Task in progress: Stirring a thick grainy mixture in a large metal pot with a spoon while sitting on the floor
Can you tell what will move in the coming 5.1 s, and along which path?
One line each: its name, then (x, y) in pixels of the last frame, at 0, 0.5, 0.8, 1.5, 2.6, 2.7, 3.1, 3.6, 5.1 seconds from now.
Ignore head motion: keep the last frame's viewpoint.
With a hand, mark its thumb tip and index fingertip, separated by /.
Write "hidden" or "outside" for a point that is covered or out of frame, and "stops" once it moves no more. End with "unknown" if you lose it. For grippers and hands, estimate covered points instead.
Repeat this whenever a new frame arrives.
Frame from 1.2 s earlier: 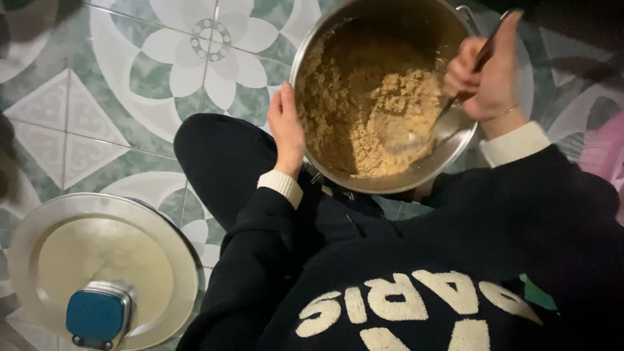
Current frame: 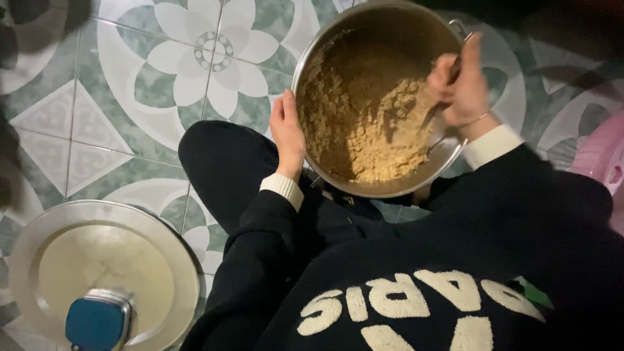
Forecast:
metal spoon: (437, 105) (437, 108) (447, 77) (446, 84) (445, 108) (445, 107) (428, 119) (416, 111) (431, 94)
right hand: (478, 39)/(451, 83) (483, 44)/(453, 87) (512, 9)/(474, 52) (532, 21)/(482, 59) (499, 60)/(467, 95) (503, 56)/(465, 91) (471, 44)/(448, 86) (432, 41)/(417, 87) (482, 14)/(451, 63)

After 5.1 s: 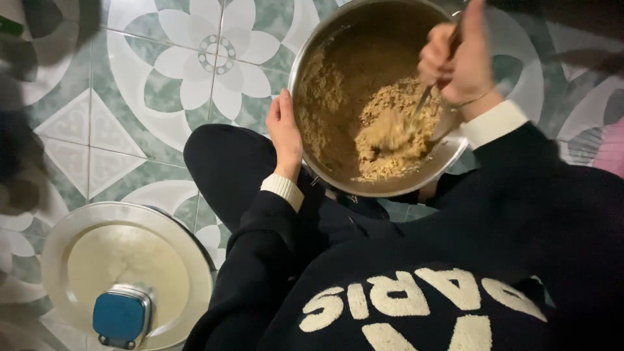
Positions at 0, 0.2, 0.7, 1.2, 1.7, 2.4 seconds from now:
metal spoon: (427, 92) (416, 53) (368, 118) (412, 52) (365, 96) (397, 54)
right hand: (475, 6)/(448, 57) outside/(450, 23) (381, 58)/(374, 101) (496, 9)/(444, 35) (394, 48)/(371, 83) (427, 15)/(422, 51)

